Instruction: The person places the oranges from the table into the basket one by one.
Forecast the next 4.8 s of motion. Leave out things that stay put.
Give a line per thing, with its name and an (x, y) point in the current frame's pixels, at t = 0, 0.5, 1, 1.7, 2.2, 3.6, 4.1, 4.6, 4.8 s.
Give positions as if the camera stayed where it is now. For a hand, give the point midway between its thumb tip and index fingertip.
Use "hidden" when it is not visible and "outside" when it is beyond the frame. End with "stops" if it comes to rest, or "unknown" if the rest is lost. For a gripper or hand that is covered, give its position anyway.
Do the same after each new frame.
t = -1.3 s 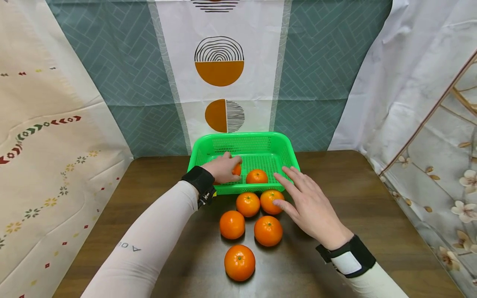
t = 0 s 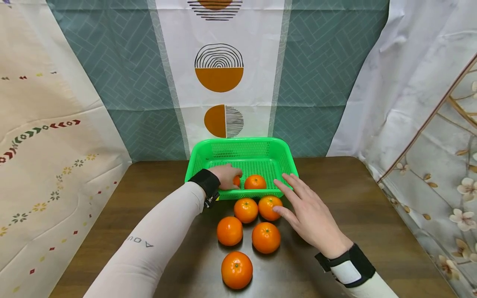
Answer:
left hand: (239, 183) (239, 185) (239, 185) (241, 183) (243, 174) (224, 180) (223, 191) (219, 196) (219, 197)

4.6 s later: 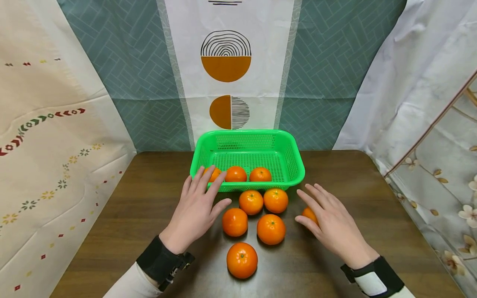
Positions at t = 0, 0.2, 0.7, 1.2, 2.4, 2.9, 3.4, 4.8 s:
right hand: (295, 206) (298, 208) (299, 211) stops

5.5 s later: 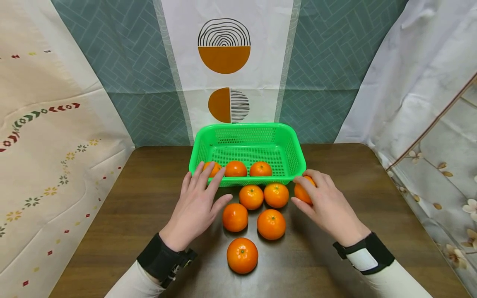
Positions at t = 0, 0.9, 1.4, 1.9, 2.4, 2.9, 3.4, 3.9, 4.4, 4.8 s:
orange: (306, 190) (295, 171) (291, 164) (284, 160) (281, 162) (280, 166) stops
right hand: (292, 192) (281, 172) (278, 164) (273, 162) (269, 165) (269, 168) (270, 171) stops

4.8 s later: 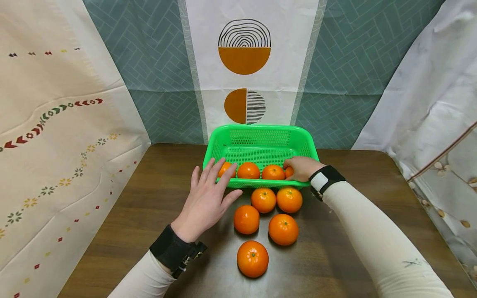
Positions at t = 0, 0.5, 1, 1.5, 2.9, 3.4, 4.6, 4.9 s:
right hand: (282, 177) (283, 173) (285, 166) (287, 170) (283, 201) (280, 211) (279, 214) (278, 216)

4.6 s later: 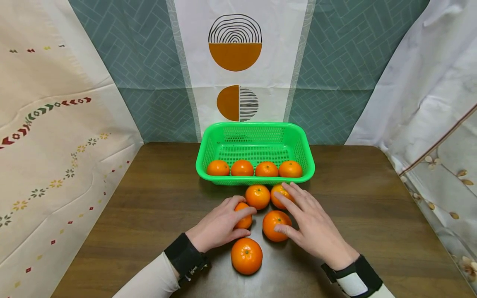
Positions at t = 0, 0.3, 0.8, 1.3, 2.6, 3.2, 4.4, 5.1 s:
orange: (240, 216) (240, 216) (240, 215) (238, 213) (237, 169) (233, 153) (227, 146) (226, 151)
left hand: (251, 223) (250, 223) (250, 223) (248, 220) (248, 176) (242, 155) (235, 147) (233, 150)
right hand: (272, 211) (271, 213) (270, 215) (269, 213) (272, 184) (274, 182) (277, 184) (276, 186)

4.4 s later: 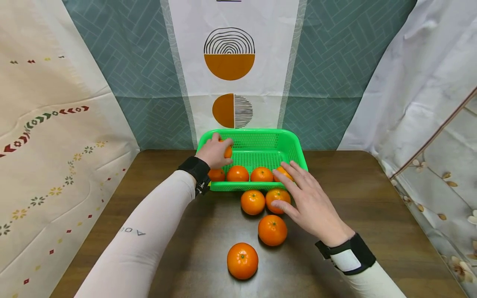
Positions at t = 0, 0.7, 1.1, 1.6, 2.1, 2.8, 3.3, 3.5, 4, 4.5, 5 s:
orange: (223, 151) (222, 156) (220, 158) (218, 159) (218, 159) hidden hidden hidden hidden (215, 160) (215, 160)
left hand: (230, 152) (229, 156) (227, 156) (223, 156) (224, 156) (223, 157) (228, 155) (231, 154) (236, 156) (236, 165) (233, 181)
right hand: (271, 188) (270, 189) (272, 189) (273, 190) (273, 188) (262, 181) (258, 184) (257, 185) (258, 186) (259, 194) (257, 209)

